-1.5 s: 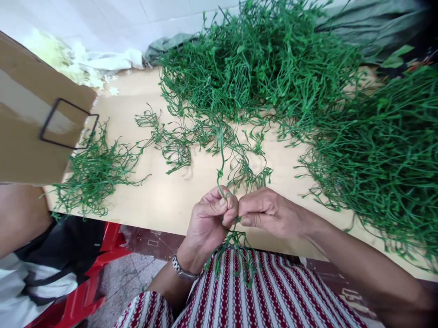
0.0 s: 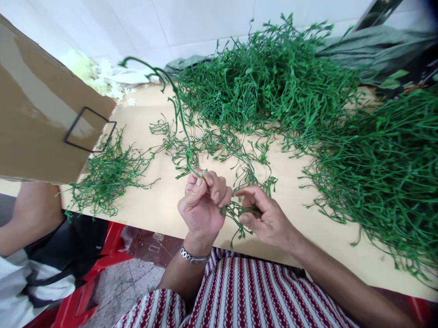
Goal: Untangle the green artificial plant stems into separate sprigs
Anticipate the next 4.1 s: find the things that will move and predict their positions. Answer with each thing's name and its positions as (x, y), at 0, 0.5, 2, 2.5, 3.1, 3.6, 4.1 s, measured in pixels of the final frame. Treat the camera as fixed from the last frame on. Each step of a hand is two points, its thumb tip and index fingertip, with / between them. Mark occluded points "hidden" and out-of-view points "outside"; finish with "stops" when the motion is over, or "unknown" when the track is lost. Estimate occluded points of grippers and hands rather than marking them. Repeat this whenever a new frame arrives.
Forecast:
long branched green stem: (184, 129) (168, 120) (262, 187) (247, 182) (240, 179) (231, 180) (202, 168)
bushy green plastic sprig: (240, 215) (242, 207) (262, 225) (257, 222) (259, 223) (260, 222) (266, 213)
left hand: (208, 175)/(209, 187) (215, 174)/(217, 187) (254, 223)/(254, 222) (246, 215)/(246, 218) (246, 215)/(244, 212) (245, 219)/(241, 214) (237, 205)/(229, 203)
right hand: (237, 217)/(234, 197) (229, 212)/(231, 212) unknown

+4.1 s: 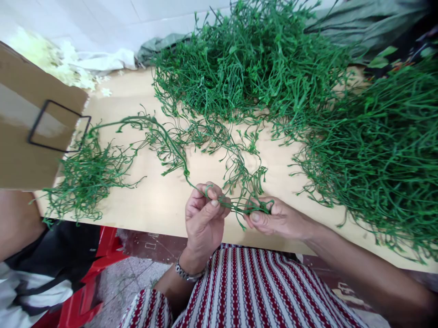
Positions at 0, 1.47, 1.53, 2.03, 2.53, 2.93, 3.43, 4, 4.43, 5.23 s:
long branched green stem: (183, 164) (237, 163) (238, 163) (244, 163) (241, 158) (222, 155) (267, 170) (244, 168) (244, 169) (240, 168)
small green plastic sprig: (229, 204) (256, 206) (257, 206) (263, 205) (262, 204) (253, 199) (264, 210) (257, 208) stops
left hand: (223, 202)/(215, 200) (238, 194)/(238, 194) (240, 194)/(239, 194) (248, 194)/(246, 193) (246, 192)/(243, 189) (237, 190)/(235, 187) (253, 204)/(254, 200) (252, 197)/(250, 194) (257, 204)/(249, 196) (255, 201)/(246, 195)

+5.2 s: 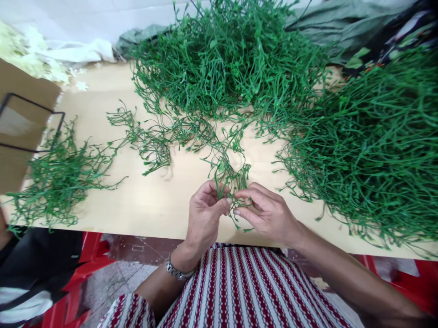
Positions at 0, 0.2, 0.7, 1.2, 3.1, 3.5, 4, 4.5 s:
small green plastic sprig: (237, 207) (238, 207) (238, 208) (237, 215) (266, 201) (250, 202) (242, 203) (247, 209)
left hand: (235, 200)/(226, 194) (236, 200)/(227, 194) (237, 200)/(229, 194) (234, 200)/(221, 189) (218, 210)/(222, 202) (252, 197)/(246, 208) (242, 196)/(233, 202) (244, 194)/(237, 203)
right hand: (237, 206)/(235, 200) (238, 205)/(237, 202) (235, 209)/(239, 208) (239, 215)/(243, 221) (266, 199)/(263, 201) (255, 203)/(254, 207) (245, 213)/(251, 221) (248, 218)/(252, 231)

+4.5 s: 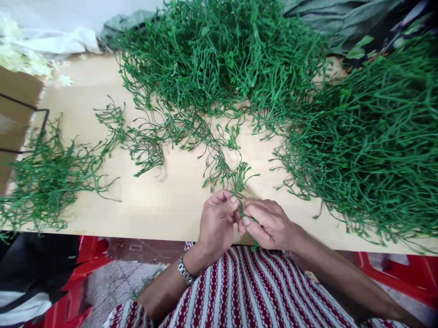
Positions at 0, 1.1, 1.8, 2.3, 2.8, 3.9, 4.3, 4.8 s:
tangled green plastic sprigs: (226, 171) (226, 171) (226, 171) (226, 171) (226, 171) (253, 187) (244, 190) (245, 190)
left hand: (239, 196)/(232, 204) (244, 210)/(241, 221) (143, 190)/(142, 193) (75, 167)/(65, 176) (188, 155)/(197, 150) (250, 186)/(254, 179) (242, 187)/(243, 186) (241, 194)/(244, 194)
right hand: (244, 221)/(248, 233) (253, 209)/(244, 211) unknown

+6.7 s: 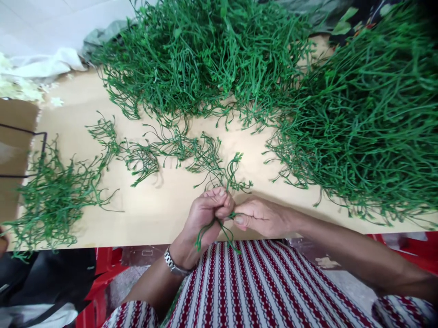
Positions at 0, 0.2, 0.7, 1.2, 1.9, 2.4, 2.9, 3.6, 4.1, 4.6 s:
tangled green plastic sprigs: (228, 178) (227, 171) (216, 155) (214, 152) (225, 165) (228, 167) (224, 177) (220, 181) (209, 174) (200, 171)
forked green plastic sprig: (220, 226) (220, 221) (231, 192) (240, 196) (396, 125) hidden hidden hidden hidden hidden
left hand: (231, 196)/(225, 208) (220, 187)/(213, 200) (223, 170)/(227, 181) (218, 170)/(221, 177) (215, 170)/(216, 179) (224, 175)/(224, 185) (237, 197)/(240, 210) (222, 177)/(221, 183) (216, 190)/(217, 198) (200, 181)/(199, 186)
right hand: (232, 220)/(248, 231) (246, 220)/(257, 236) (226, 196)/(226, 197) (230, 199)/(238, 207) (376, 130)/(344, 131) outside (265, 159)/(264, 155) (249, 173)/(247, 173) (222, 162)/(226, 171) (211, 175)/(214, 183)

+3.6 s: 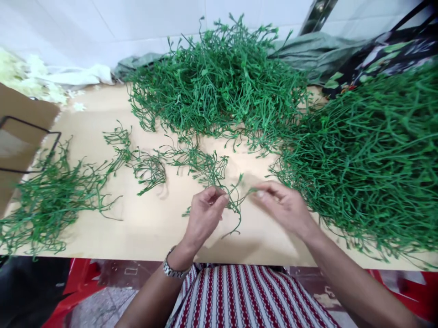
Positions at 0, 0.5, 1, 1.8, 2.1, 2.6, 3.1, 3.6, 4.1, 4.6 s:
tangled green plastic sprigs: (229, 199) (218, 191) (211, 187) (217, 186) (218, 186) (218, 185) (223, 190) (223, 189) (223, 191) (225, 195)
left hand: (231, 195)/(229, 201) (223, 207)/(223, 215) (210, 196)/(207, 201) (213, 201)/(211, 200) (211, 198)/(206, 188) (216, 206)/(214, 209) (207, 206)/(209, 210) (210, 209)/(213, 213) (209, 210)/(214, 216) (215, 210)/(218, 215)
right hand: (256, 194)/(254, 193) (230, 180)/(233, 189) (221, 192)/(222, 199) (228, 185)/(227, 189) (225, 187)/(224, 189) (219, 199)/(220, 197) (219, 205)/(215, 203) (222, 206)/(218, 199) (221, 210)/(223, 207) (218, 214)/(221, 215)

